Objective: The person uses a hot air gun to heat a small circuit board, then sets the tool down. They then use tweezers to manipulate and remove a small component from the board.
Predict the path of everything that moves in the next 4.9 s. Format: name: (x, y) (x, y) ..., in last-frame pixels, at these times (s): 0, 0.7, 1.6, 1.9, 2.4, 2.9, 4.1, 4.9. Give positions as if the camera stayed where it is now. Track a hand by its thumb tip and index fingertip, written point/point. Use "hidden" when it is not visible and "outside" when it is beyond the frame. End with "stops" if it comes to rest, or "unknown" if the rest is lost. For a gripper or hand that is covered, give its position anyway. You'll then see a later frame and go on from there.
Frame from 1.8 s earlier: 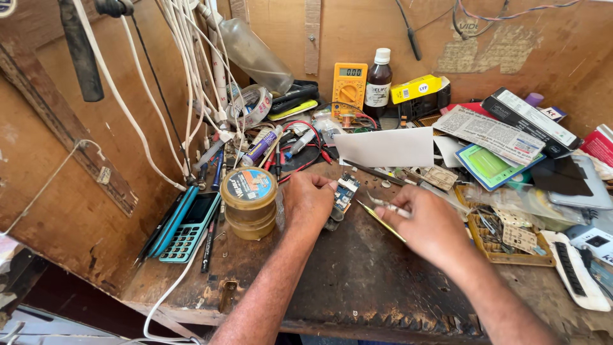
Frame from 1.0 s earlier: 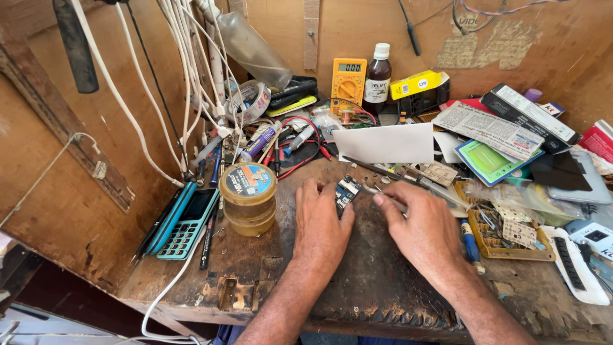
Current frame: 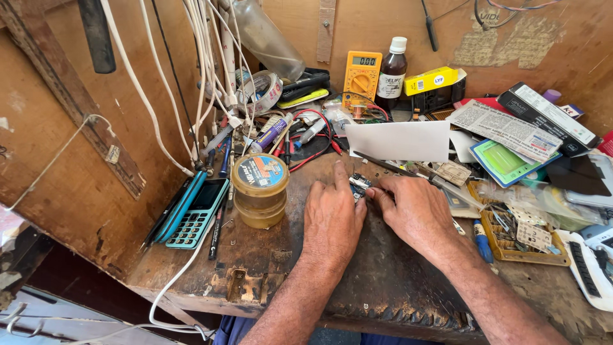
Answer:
left hand: (360, 203)/(334, 161) (363, 203)/(345, 190) (353, 204)/(342, 193) (361, 203)/(340, 188) (357, 201)/(342, 187) (360, 201)/(341, 183) (363, 200)/(341, 176) (355, 198)/(341, 185)

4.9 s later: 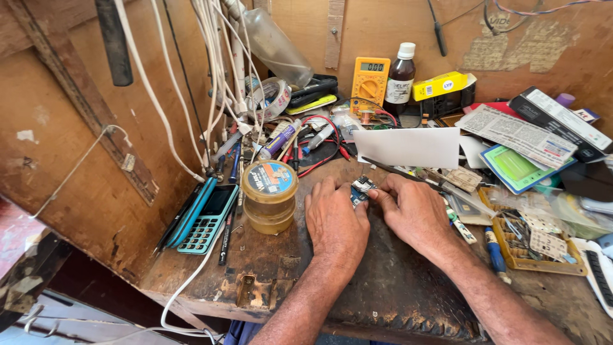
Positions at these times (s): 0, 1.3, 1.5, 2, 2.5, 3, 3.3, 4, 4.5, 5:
left hand: (364, 205)/(350, 192) (364, 205)/(348, 183) (364, 206)/(349, 181) (366, 207)/(340, 164) (365, 208)/(338, 163) (368, 208)/(340, 163) (368, 206)/(337, 162) (364, 207)/(330, 161) (363, 209)/(327, 164) (362, 209)/(326, 165)
right hand: (372, 193)/(382, 195) (376, 198)/(385, 200) (380, 202)/(385, 200) (377, 203)/(391, 208) (380, 207)/(387, 213) (381, 201)/(384, 201) (384, 199)/(385, 204) (393, 192)/(394, 192) (373, 199)/(382, 198) (371, 200)/(379, 198)

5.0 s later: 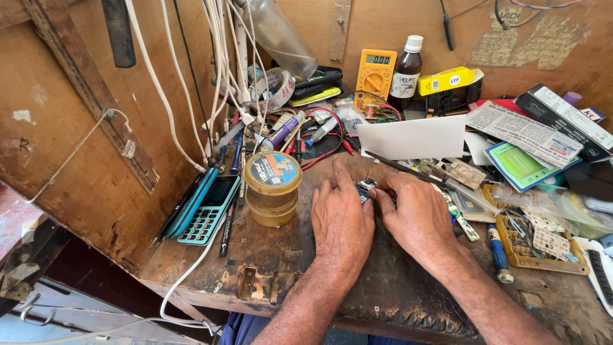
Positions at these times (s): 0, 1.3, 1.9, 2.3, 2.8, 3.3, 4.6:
left hand: (367, 203)/(332, 158) (366, 204)/(333, 163) (364, 202)/(332, 165) (365, 201)/(332, 163) (365, 202)/(336, 165) (367, 200)/(348, 189) (366, 200)/(350, 196)

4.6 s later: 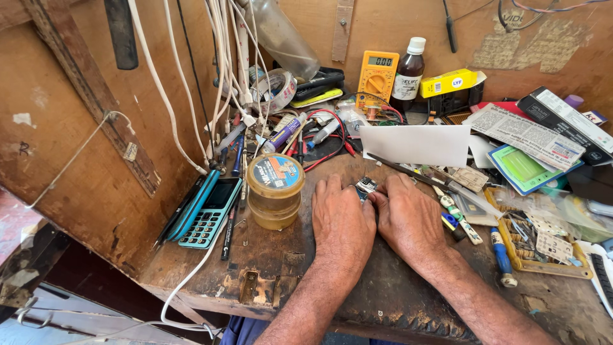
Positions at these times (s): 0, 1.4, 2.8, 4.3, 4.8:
curved metal tweezers: (378, 194) (384, 196) (384, 190) (402, 191) (403, 188)
left hand: (369, 203)/(352, 199) (367, 203)/(353, 199) (366, 201)/(351, 194) (363, 183)/(365, 184) (364, 182)/(367, 182)
right hand: (374, 197)/(388, 194) (370, 197)/(386, 194) (372, 192)/(384, 189) (388, 190)/(394, 193) (388, 186)/(394, 195)

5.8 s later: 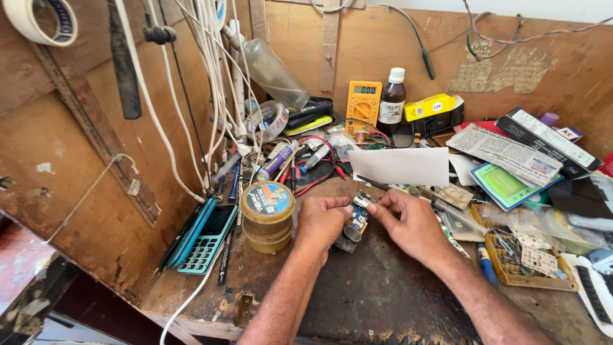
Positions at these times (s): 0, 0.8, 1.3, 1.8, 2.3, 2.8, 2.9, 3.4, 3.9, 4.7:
small blue circuit board: (358, 216) (360, 210) (360, 209) (360, 208) (359, 210) (357, 208) (356, 207) (358, 203) (359, 204) (357, 210)
curved metal tweezers: (382, 207) (383, 209) (387, 203) (385, 203) (377, 182) (375, 185) (375, 186) (383, 181) (385, 182) (383, 186)
left hand: (353, 208)/(353, 200) (350, 205)/(349, 197) (352, 203)/(353, 195) (351, 202)/(351, 195) (350, 202)/(348, 196) (348, 203)/(346, 198) (348, 204)/(347, 197) (350, 201)/(352, 192) (350, 202)/(348, 191) (342, 194)/(346, 201)
right hand: (371, 208)/(382, 215) (372, 210)/(381, 208) (376, 205)/(384, 210) (375, 206)/(384, 212) (358, 195)/(375, 195) (362, 186)/(376, 194) (363, 187)/(377, 196) (365, 186)/(367, 193) (364, 186)/(367, 192) (364, 190)/(369, 197)

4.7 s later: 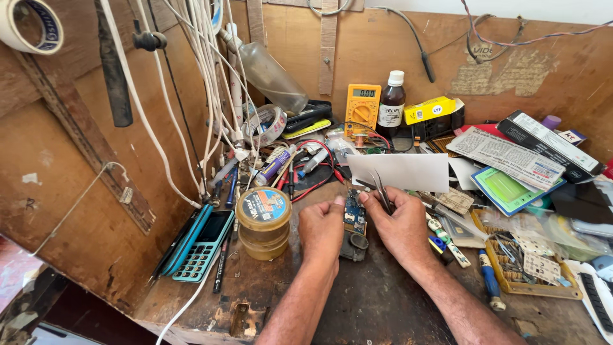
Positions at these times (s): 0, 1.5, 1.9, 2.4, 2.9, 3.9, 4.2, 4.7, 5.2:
small blue circuit board: (355, 217) (353, 211) (350, 204) (359, 210) (359, 211) (358, 212) (358, 211) (353, 211) (360, 215)
curved metal tweezers: (381, 193) (389, 188) (381, 194) (384, 192) (379, 196) (385, 186) (390, 186) (367, 190) (395, 186)
left hand: (341, 200)/(344, 208) (348, 211)/(347, 200) (345, 204)/(344, 191) (355, 211)/(355, 196) (354, 212)/(355, 197) (354, 211)/(354, 198) (355, 211)/(354, 198) (352, 212)/(352, 201) (356, 212)/(358, 200)
right hand: (362, 196)/(368, 203) (376, 188)/(368, 200) (362, 202)/(365, 211) (367, 195)/(370, 190) (365, 199)/(368, 193) (365, 189)/(368, 195) (366, 191)/(367, 204) (355, 198)/(361, 196) (369, 194)/(374, 204)

